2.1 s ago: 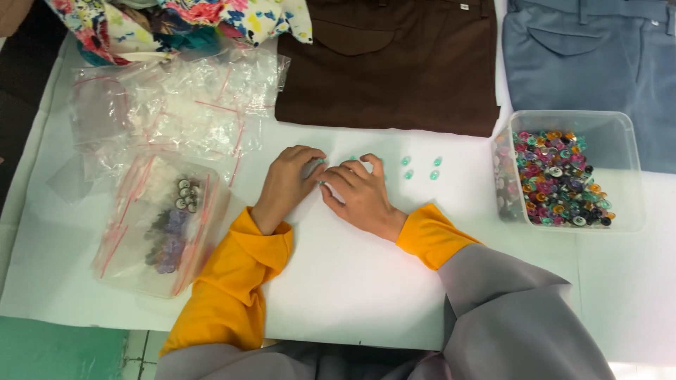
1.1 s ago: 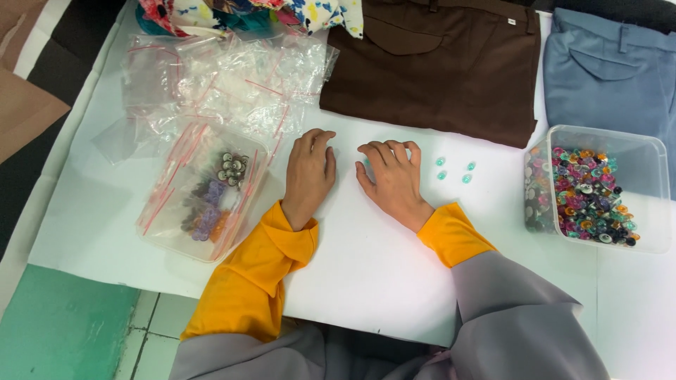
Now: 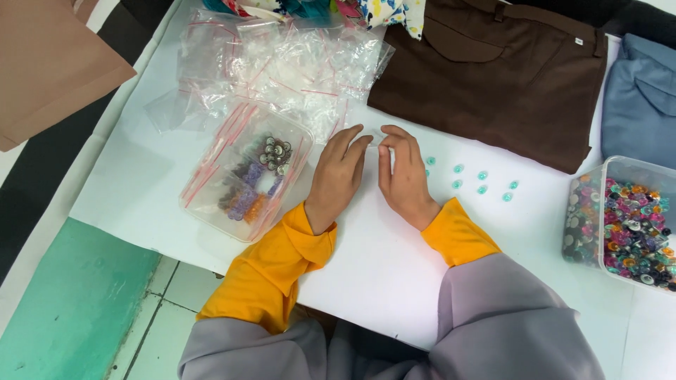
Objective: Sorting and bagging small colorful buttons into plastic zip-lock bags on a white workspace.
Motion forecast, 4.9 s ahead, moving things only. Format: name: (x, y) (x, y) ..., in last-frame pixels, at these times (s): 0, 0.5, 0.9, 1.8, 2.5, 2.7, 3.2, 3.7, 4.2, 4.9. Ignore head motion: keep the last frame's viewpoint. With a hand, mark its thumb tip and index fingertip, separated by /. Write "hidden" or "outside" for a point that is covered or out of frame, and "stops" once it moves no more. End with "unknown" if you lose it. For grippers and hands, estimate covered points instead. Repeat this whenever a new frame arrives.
small clear zip-lock bag: (367, 137) (395, 163) (423, 154) (416, 191) (415, 179) (418, 185) (418, 187) (412, 183) (383, 144) (381, 168)
left hand: (361, 149)/(370, 134) (387, 158)/(397, 153) (403, 153)/(397, 148) (430, 211)/(436, 167) (427, 194)/(427, 153) (426, 198)/(428, 156) (426, 200)/(430, 158) (418, 195)/(426, 153) (391, 149)/(386, 126) (379, 143)/(404, 140)
right hand: (382, 147)/(383, 144) (416, 189)/(423, 170) (460, 169)/(448, 173) (439, 181)/(430, 186) (423, 189)/(418, 184) (420, 192)/(419, 170) (416, 194)/(420, 172) (414, 196)/(420, 162) (417, 177)/(419, 153) (411, 187)/(407, 179)

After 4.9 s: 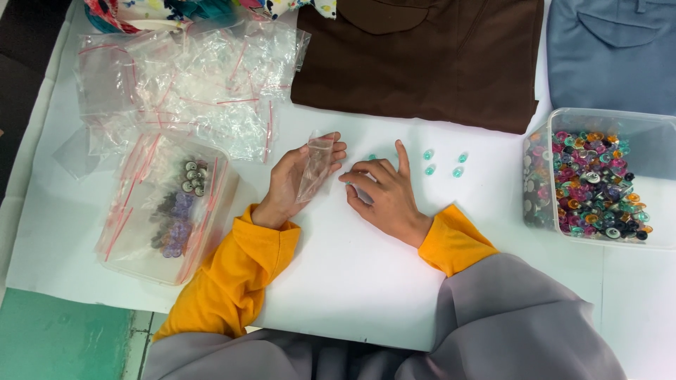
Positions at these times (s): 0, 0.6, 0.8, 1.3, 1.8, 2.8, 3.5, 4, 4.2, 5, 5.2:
small clear zip-lock bag: (315, 169) (333, 194) (334, 194) (293, 156) (335, 183) (326, 176) (376, 140) (391, 185) (391, 181) (369, 136) (375, 139)
teal button: (400, 154) (400, 154) (400, 154) (400, 154) (400, 154) (400, 154) (413, 163) (423, 170) hidden hidden hidden
teal button: (428, 154) (428, 154) (428, 154) (428, 154) (428, 154) (428, 154) (428, 154) (428, 154) (428, 154) (407, 165) hidden
left hand: (303, 145)/(335, 133) (333, 183)/(363, 181) (331, 184)/(360, 185) (263, 139)/(306, 117) (332, 180)/(361, 158) (312, 145)/(354, 148) (359, 113)/(401, 119) (393, 172)/(424, 181) (388, 163)/(422, 173) (343, 114)/(390, 105) (350, 116)/(396, 113)
right hand: (348, 184)/(342, 177) (362, 184)/(357, 169) (362, 183)/(356, 174) (366, 170)/(356, 162) (375, 166)/(379, 159) (397, 164)/(400, 140) (403, 181)/(403, 175) (424, 177)/(421, 168) (429, 179)/(417, 158) (413, 174)/(404, 167) (419, 164)/(413, 160)

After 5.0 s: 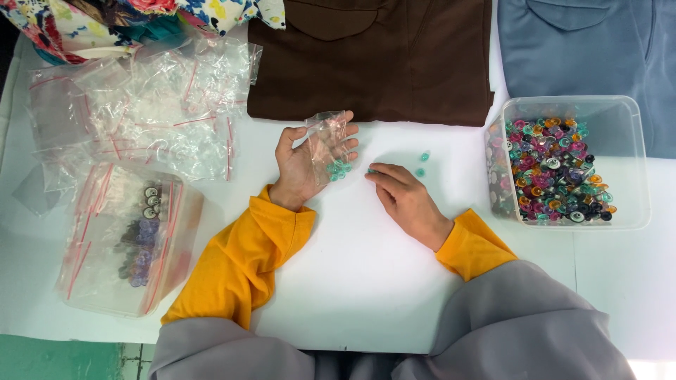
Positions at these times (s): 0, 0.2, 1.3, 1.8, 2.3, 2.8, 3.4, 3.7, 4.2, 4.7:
small clear zip-lock bag: (330, 148) (336, 150) (344, 167) (340, 156) (374, 219) (374, 213) (401, 178) (411, 172) (407, 160) (410, 163)
left hand: (300, 129)/(349, 115) (307, 130)/(355, 122) (318, 143)/(371, 136) (312, 137)/(359, 124) (384, 201)/(415, 209) (384, 187)/(410, 203) (381, 175)/(389, 171) (394, 186)/(394, 164) (395, 188)/(396, 169) (394, 193)/(390, 191)
right hand: (378, 181)/(368, 175) (382, 171)/(374, 168) (407, 160)/(406, 135) (409, 182)/(396, 175) (404, 205)/(406, 200) (398, 206)/(397, 201) (404, 187)/(429, 138) (412, 174)/(410, 175) (410, 177)/(406, 174) (409, 182)/(409, 170)

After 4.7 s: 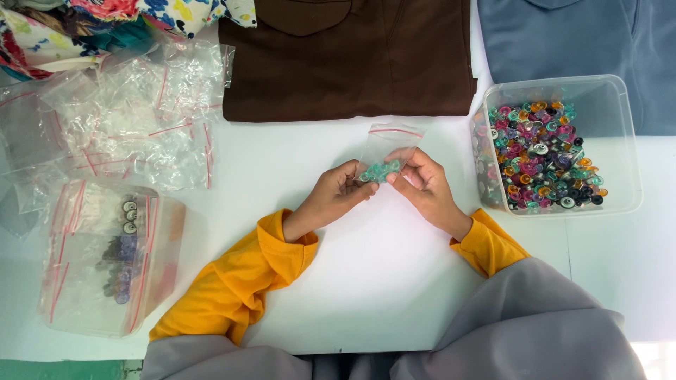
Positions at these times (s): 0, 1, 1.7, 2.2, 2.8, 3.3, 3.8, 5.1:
small clear zip-lock bag: (388, 155) (388, 156) (388, 152) (395, 159) (393, 163) (390, 159) (380, 163) (387, 175)
right hand: (388, 175)/(387, 163) (379, 193)/(381, 161) (388, 181)/(386, 161) stops

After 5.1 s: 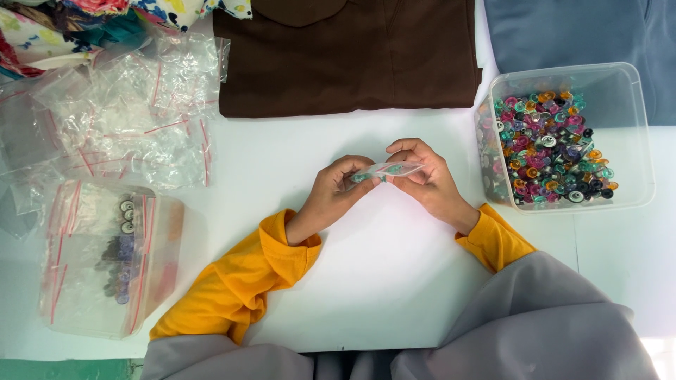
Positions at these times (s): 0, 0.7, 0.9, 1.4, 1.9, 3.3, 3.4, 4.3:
small clear zip-lock bag: (386, 171) (389, 155) (386, 160) (383, 170) (376, 166) (389, 155) (389, 156) (389, 165)
left hand: (376, 180)/(373, 174) (379, 174)/(374, 177) (373, 179)/(369, 183) (367, 180)/(360, 184) (371, 177)/(364, 185) (373, 171)/(377, 168) (372, 173)/(376, 172) (372, 177)/(373, 162)

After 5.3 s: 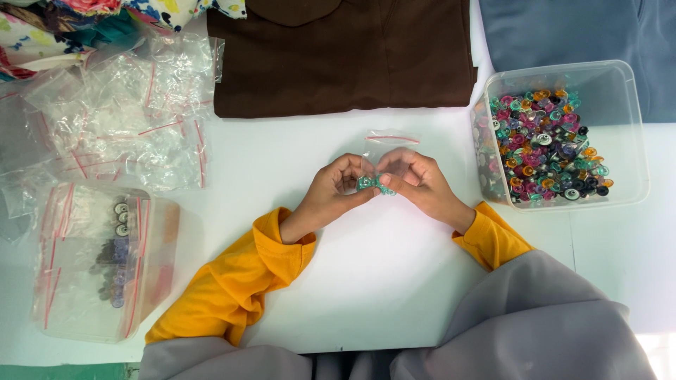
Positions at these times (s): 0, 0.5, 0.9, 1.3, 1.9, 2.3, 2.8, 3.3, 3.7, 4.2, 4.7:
small clear zip-lock bag: (383, 163) (387, 171) (379, 153) (378, 166) (381, 169) (379, 163) (377, 170) (374, 159) (368, 173) (362, 160) (371, 159)
left hand: (378, 193)/(375, 171) (377, 190)/(368, 169) (373, 181)/(367, 159) (372, 177)/(369, 172) (378, 183)/(372, 181) (375, 176)/(367, 177) (378, 180)/(369, 181) (376, 180)/(376, 172) (369, 179)/(371, 178) (369, 173)/(371, 167) (368, 173)/(368, 162)
right hand: (381, 178)/(376, 167) (379, 175)/(373, 176) (391, 163)/(383, 160) (388, 174)/(385, 158) (382, 190)/(375, 163) (384, 184)/(380, 161) (382, 174)/(378, 171) (379, 185)/(383, 153) (378, 188)/(378, 154) (379, 182)/(381, 164) (388, 169)/(385, 165)

